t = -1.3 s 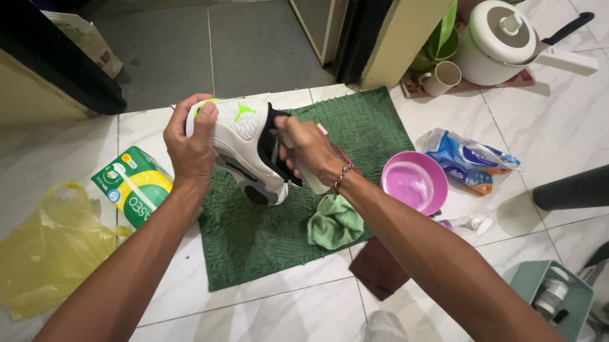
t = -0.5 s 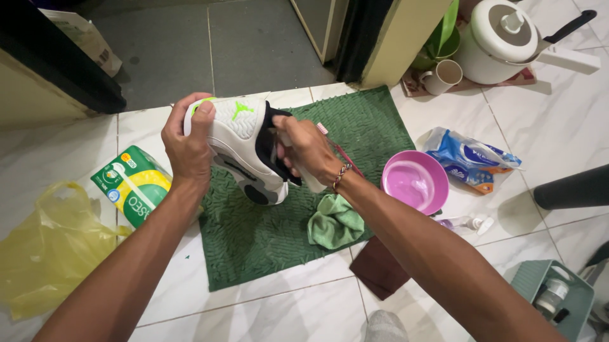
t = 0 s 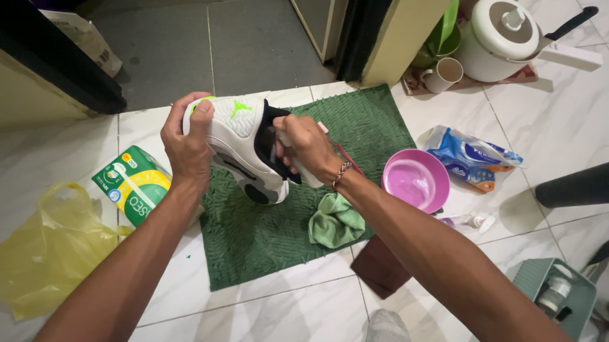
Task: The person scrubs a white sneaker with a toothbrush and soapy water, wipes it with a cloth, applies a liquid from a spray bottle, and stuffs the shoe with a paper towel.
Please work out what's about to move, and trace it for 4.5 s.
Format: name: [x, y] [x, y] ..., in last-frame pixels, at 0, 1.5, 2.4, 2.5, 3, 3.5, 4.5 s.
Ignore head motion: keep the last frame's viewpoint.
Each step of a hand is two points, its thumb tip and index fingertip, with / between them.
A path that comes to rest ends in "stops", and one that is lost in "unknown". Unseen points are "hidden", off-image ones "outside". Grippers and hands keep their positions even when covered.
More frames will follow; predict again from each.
small clear spray bottle: [302, 165] [306, 156] [310, 171] [310, 173] [326, 185] [329, 185] [303, 160]
right hand: [280, 117]/[282, 147] [289, 104]/[289, 136] [289, 120]/[289, 148] [288, 125]/[292, 157] [308, 144]/[300, 159] [309, 140]/[310, 167] [291, 122]/[284, 136]

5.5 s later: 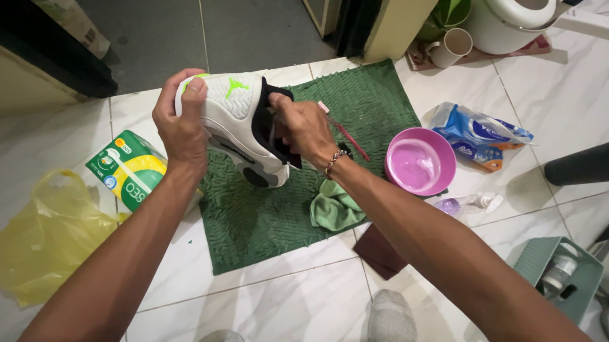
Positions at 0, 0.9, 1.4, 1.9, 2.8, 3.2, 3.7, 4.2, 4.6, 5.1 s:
white sneaker with green logo: [239, 127] [241, 127] [241, 128] [242, 126] [248, 123] [280, 150] [286, 172] [308, 142] stops
small clear spray bottle: hidden hidden hidden [327, 170] [341, 146] [348, 136] [345, 134] [413, 101] [406, 108] [398, 112]
left hand: [197, 82]/[203, 78] [200, 83]/[206, 77] [202, 84]/[207, 78] [202, 83]/[208, 75] [212, 73]/[217, 68] [227, 80]/[253, 84] [256, 101]/[255, 109] [332, 59]/[331, 60] [394, 101]/[393, 98] [476, 125]/[477, 119]
right hand: [276, 95]/[282, 133] [279, 91]/[282, 132] [281, 96]/[280, 131] [302, 107]/[304, 144] [305, 95]/[298, 129] [341, 124]/[341, 108] [335, 134]/[342, 114] [407, 100]/[419, 83] [399, 108]/[418, 85] [507, 128]/[517, 123]

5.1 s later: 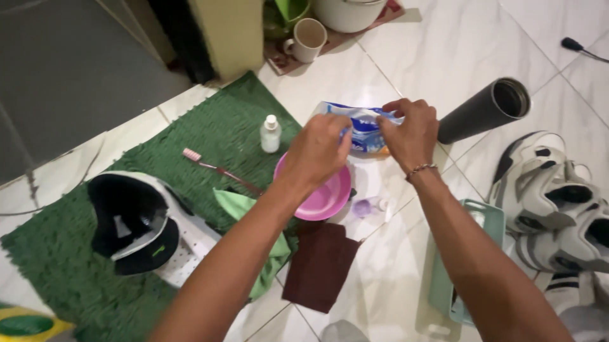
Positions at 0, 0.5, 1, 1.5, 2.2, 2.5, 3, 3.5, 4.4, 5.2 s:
white sneaker with green logo: [157, 233] [157, 233] [157, 233] [157, 233] [157, 233] [187, 243] [148, 270] [145, 273] [132, 299] outside
blue wipes packet: [363, 129] [351, 123] [381, 127] [370, 134] stops
white paper towel: hidden hidden [404, 63] [330, 167] [268, 183] [256, 198] [220, 241] [239, 236] [239, 238] [202, 242]
left hand: [349, 134]/[348, 126] [373, 145]/[383, 124] [367, 132]/[368, 116] [286, 131]/[281, 120] [219, 243]/[196, 215] [184, 220]/[174, 210] [139, 229]/[131, 215] [136, 218]/[127, 210] [162, 201]/[154, 195] [140, 258]/[153, 243]
right hand: [381, 118]/[388, 110] [385, 109]/[390, 110] [453, 59]/[447, 65] [334, 118]/[330, 127] [288, 145]/[281, 143] [279, 156]/[267, 151] [197, 225]/[160, 197] [215, 211]/[221, 196] [202, 220]/[171, 192] [209, 191]/[204, 189]

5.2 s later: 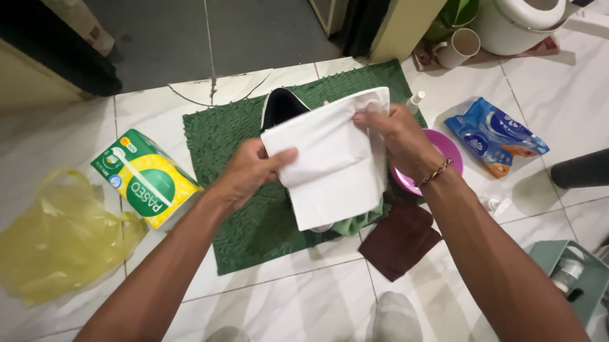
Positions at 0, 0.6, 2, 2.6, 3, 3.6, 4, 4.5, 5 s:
white paper towel: [331, 160] [309, 137] [310, 141] [318, 137] [318, 127] [313, 182] [307, 171] stops
left hand: [290, 149]/[291, 148] [269, 135]/[239, 103] [282, 146]/[246, 108] [282, 133]/[274, 124] [269, 116]/[268, 122] [275, 177]/[257, 160] [257, 158]/[254, 162] [254, 153]/[251, 165] [282, 160]/[277, 153]
right hand: [359, 119]/[350, 119] [358, 121]/[364, 101] [350, 133]/[347, 117] [365, 115]/[366, 114] [373, 87]/[367, 97] [349, 145]/[348, 154] [349, 126]/[351, 138] [337, 124]/[339, 132] [329, 128]/[334, 132]

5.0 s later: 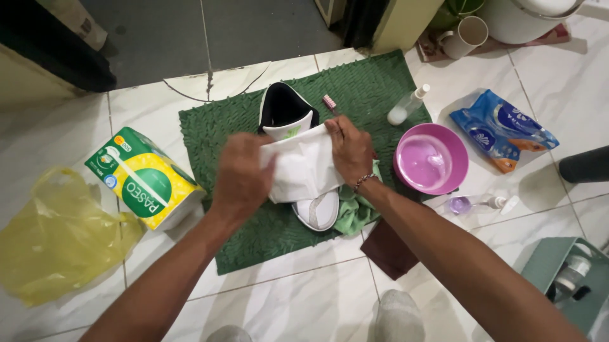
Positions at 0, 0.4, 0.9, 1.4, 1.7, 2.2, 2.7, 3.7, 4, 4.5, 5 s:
white paper towel: [303, 166] [310, 170] [310, 173] [301, 175] [298, 174] [299, 177] [295, 180] [295, 183] [292, 183] [292, 183] [292, 177]
left hand: [277, 156]/[272, 149] [295, 167]/[306, 161] [298, 160]/[311, 150] [295, 162]/[304, 153] [294, 161]/[303, 153] [299, 162]/[311, 155] [300, 163]/[309, 151] [295, 167]/[297, 156] [294, 167]/[304, 149] [300, 165]/[309, 142] [278, 156]/[281, 127]
right hand: [327, 121]/[332, 125] [329, 117]/[331, 126] [321, 115]/[318, 110] [326, 141]/[327, 125] [317, 140]/[321, 118] [321, 136]/[325, 124] [318, 145]/[325, 146] [336, 175]/[326, 172] [331, 171]/[321, 169] [319, 175]/[320, 172] [331, 169]/[317, 166]

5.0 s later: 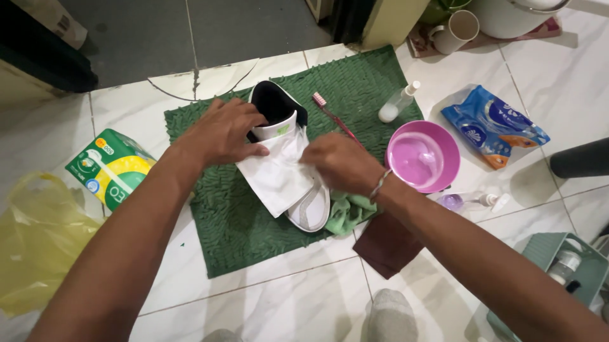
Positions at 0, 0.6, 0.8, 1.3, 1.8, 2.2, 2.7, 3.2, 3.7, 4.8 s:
white paper towel: [277, 175] [280, 172] [279, 169] [285, 162] [282, 157] [287, 155] [289, 158] [291, 154] [289, 155] [289, 164]
left hand: [262, 153]/[264, 124] [266, 136]/[250, 121] [255, 131]/[252, 125] [260, 151]/[257, 145] [271, 164]/[265, 160] [275, 189]/[279, 179] [282, 189]/[279, 183] [282, 169]/[272, 171] [278, 128]/[269, 122] [281, 133]/[272, 130]
right hand: [316, 166]/[302, 163] [295, 166]/[284, 156] [297, 162]/[274, 151] [298, 168]/[298, 161] [303, 188]/[281, 175] [307, 201]/[296, 190] [313, 201]/[298, 188] [301, 199]/[294, 185] [289, 199]/[284, 165] [300, 227]/[278, 210]

